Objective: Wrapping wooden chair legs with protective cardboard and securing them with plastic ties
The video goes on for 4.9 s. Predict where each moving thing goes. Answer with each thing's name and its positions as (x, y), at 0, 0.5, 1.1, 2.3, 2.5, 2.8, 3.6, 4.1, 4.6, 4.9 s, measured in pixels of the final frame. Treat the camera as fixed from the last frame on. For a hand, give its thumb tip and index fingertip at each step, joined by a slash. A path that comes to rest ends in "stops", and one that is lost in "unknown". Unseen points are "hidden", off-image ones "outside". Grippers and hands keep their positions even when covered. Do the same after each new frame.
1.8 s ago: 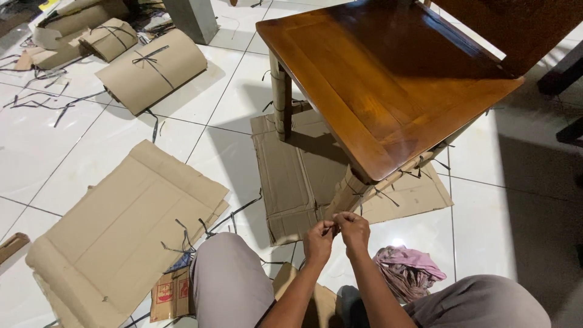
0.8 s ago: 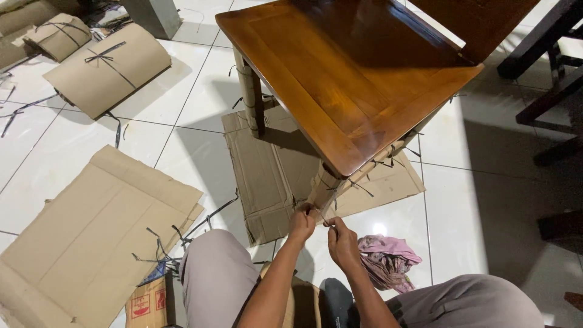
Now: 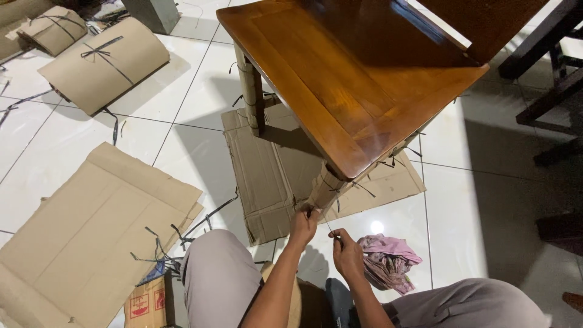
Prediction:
black plastic tie: (326, 223) (322, 221) (321, 221) (321, 219) (322, 219) (322, 208) (326, 209) stops
left hand: (316, 212)/(317, 213) (316, 218)/(317, 219) (315, 226)/(318, 230) (316, 223)/(319, 218) (318, 223)/(317, 220) (307, 202)/(307, 206) (307, 208)/(308, 208) (306, 208)/(309, 207) (307, 210)/(306, 203) (304, 207)/(301, 205)
right hand: (336, 240)/(331, 236) (335, 237)/(329, 226) (332, 233)/(327, 220) (323, 224)/(322, 223) (325, 223)/(326, 222) (338, 215)/(337, 213) (341, 217)/(338, 216) (339, 215)/(336, 215) (336, 216)/(329, 214) (337, 221)/(328, 217)

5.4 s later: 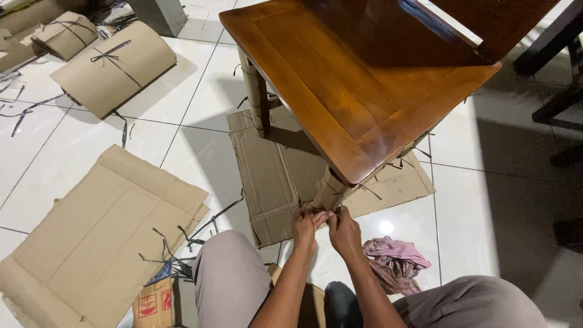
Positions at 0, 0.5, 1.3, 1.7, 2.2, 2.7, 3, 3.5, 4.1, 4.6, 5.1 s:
left hand: (308, 211)/(310, 210) (308, 214)/(310, 210) (320, 212)/(321, 214) (318, 209)/(320, 212) (320, 214)/(319, 217) (316, 214)/(319, 216) (322, 211)/(324, 217) (321, 212)/(324, 217) (319, 213)/(322, 211) (323, 215)/(324, 213) (323, 215)/(325, 215)
right hand: (332, 215)/(337, 213) (332, 217)/(325, 214) (330, 214)/(327, 208) (324, 216)/(323, 212) (326, 215)/(324, 212) (326, 217)/(326, 216) (329, 214)/(333, 215) (329, 215)/(328, 212) stops

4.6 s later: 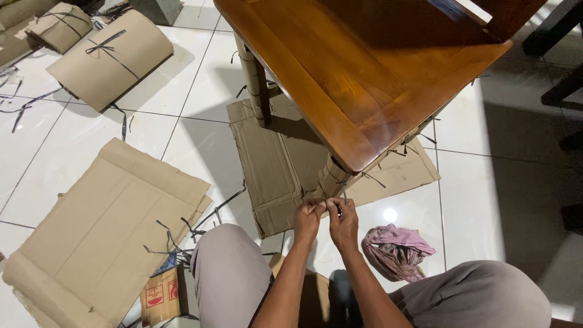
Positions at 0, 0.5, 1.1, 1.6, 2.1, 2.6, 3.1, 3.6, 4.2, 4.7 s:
black plastic tie: (325, 201) (327, 203) (330, 203) (332, 202) (333, 204) (337, 208) (326, 203) stops
left hand: (324, 205)/(325, 204) (324, 206)/(325, 206) (324, 201)/(328, 207) (319, 199)/(320, 198) (316, 196)/(316, 197) (324, 213)/(313, 191) (324, 208)/(320, 185) (323, 213)/(321, 186) (316, 228)/(311, 216) (270, 249)/(269, 241)
right hand: (330, 202)/(328, 204) (331, 202)/(329, 206) (339, 202)/(339, 201) (346, 203)/(347, 202) (349, 207)/(351, 205) (362, 210)/(358, 207) (331, 213)/(337, 200) (328, 213)/(337, 198) (324, 247)/(325, 227) (301, 263)/(298, 258)

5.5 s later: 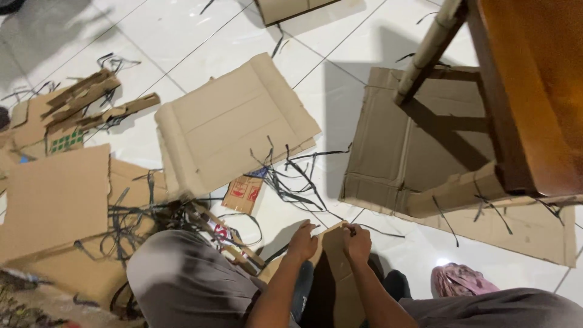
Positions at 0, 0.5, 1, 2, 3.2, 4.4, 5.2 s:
black plastic tie: (366, 227) (317, 214) (298, 223) (288, 207) (286, 225) (251, 250) (243, 257)
left hand: (315, 236)/(315, 226) (302, 242)/(289, 225) (300, 221)/(306, 224) (271, 219)/(262, 219) (301, 216)/(302, 218) (267, 241)/(265, 235) (244, 241)/(243, 237)
right hand: (346, 229)/(347, 228) (322, 224)/(322, 220) (305, 224)/(305, 235) (323, 232)/(323, 225) (318, 232)/(316, 236) (296, 239)/(295, 236) (303, 233)/(300, 230)

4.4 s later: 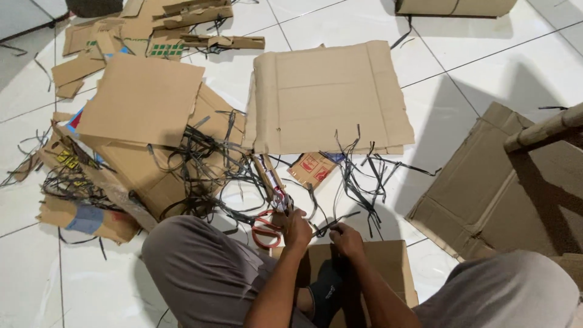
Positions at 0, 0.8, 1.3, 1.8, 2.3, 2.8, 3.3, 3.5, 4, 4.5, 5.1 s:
black plastic tie: (322, 229) (315, 231) (355, 219) (355, 219) (355, 219) (355, 219) (355, 219) (355, 219) hidden hidden hidden
black plastic tie: (359, 189) (359, 189) (359, 189) (359, 189) (359, 189) (365, 183) (383, 188) (367, 192) (367, 204) (404, 233) (494, 309)
left hand: (305, 222)/(305, 216) (283, 212)/(283, 208) (322, 217)/(325, 214) (330, 213)/(330, 206) (329, 212)/(321, 196) (338, 211)/(335, 199) (345, 218)/(343, 209) (346, 218)/(346, 211) (361, 199)/(359, 198) (387, 216)/(385, 217) (450, 291)/(450, 276)
right hand: (333, 235)/(331, 231) (339, 233)/(337, 228) (366, 217)/(364, 211) (352, 222)/(345, 216) (367, 194)/(363, 186) (374, 196)/(373, 186) (392, 203)/(388, 198) (373, 208)/(370, 207) (364, 212)/(364, 216) (402, 254)/(402, 247) (458, 309)/(452, 307)

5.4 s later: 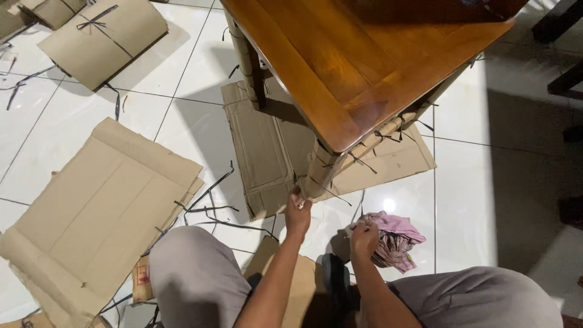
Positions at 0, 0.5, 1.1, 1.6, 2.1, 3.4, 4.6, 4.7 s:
black plastic tie: (359, 207) (356, 197) (335, 188) (325, 205) (319, 189) (316, 187) (304, 183) (306, 187)
left hand: (310, 202)/(295, 194) (331, 182)/(310, 168) (327, 188)/(313, 171) (324, 195)/(316, 169) (310, 184)/(306, 161) (322, 164)/(323, 162) (298, 180)/(299, 184) (304, 183)/(304, 188)
right hand: (360, 223)/(363, 220) (360, 206)/(358, 203) (342, 192)/(340, 187) (318, 192)/(326, 179) (307, 188)/(316, 185) (315, 192)/(323, 188) (320, 197)/(335, 187) (322, 197)/(335, 189)

